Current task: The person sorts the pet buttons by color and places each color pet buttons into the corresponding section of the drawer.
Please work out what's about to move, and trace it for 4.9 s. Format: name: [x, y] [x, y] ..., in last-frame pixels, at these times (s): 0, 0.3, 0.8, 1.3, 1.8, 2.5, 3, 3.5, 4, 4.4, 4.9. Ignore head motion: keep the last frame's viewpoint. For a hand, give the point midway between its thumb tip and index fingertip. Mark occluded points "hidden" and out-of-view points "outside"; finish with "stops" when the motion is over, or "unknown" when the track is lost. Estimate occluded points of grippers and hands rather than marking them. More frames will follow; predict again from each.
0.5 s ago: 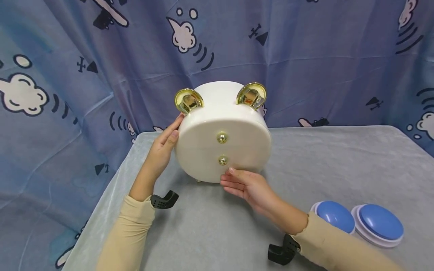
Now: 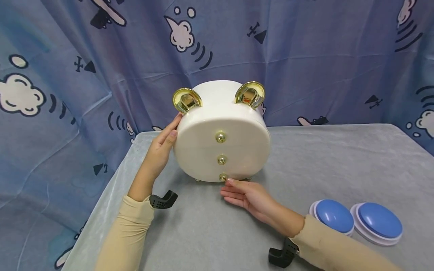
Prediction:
white bottom drawer with gold knob: [222, 174] [222, 174] [221, 175] [220, 175] [221, 179] [222, 187] [226, 191] [226, 196] [226, 201] stops
right hand: [234, 181] [231, 177] [227, 178] [227, 178] [228, 186] [229, 202] [231, 208] [229, 219] [229, 227] [229, 231] [228, 236]

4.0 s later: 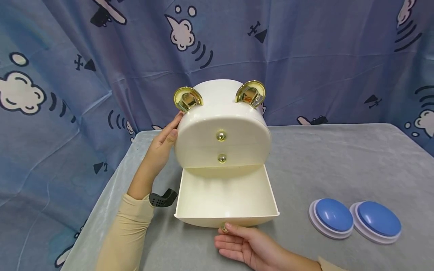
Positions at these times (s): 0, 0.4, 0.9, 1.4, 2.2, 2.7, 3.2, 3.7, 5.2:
blue pet button: [332, 218] [332, 218] [332, 218] [332, 218] [332, 218] [332, 218] [332, 218] [333, 217] [256, 184]
right hand: [229, 226] [230, 230] [228, 235] [255, 260] [328, 204] [335, 200] [333, 208] [331, 211] [259, 183]

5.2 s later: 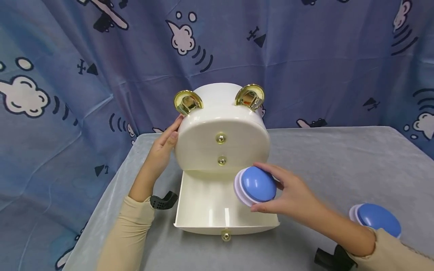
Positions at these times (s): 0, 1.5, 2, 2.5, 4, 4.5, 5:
blue pet button: [256, 186] [220, 185] [221, 185] stops
right hand: [259, 185] [225, 183] [226, 182] [234, 189] [369, 197] [392, 209] [385, 218]

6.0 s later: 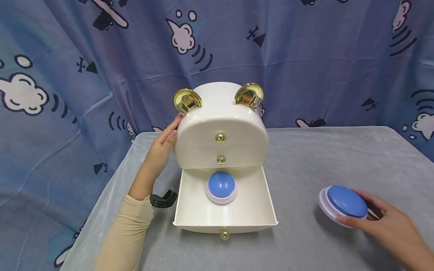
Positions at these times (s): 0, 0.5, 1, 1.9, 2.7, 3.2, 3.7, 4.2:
blue pet button: [344, 205] [288, 195] [257, 196] [242, 205] [239, 209] stops
right hand: [353, 201] [294, 191] [262, 193] [246, 203] [244, 200] [242, 234] [235, 250] [231, 239]

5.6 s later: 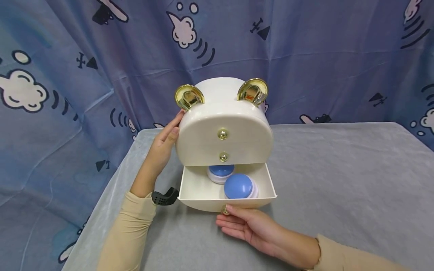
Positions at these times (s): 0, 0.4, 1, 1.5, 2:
white bottom drawer with gold knob: [227, 190] [227, 187] [226, 180] [225, 174] [225, 172]
right hand: [232, 207] [232, 203] [232, 189] [230, 178] [230, 175]

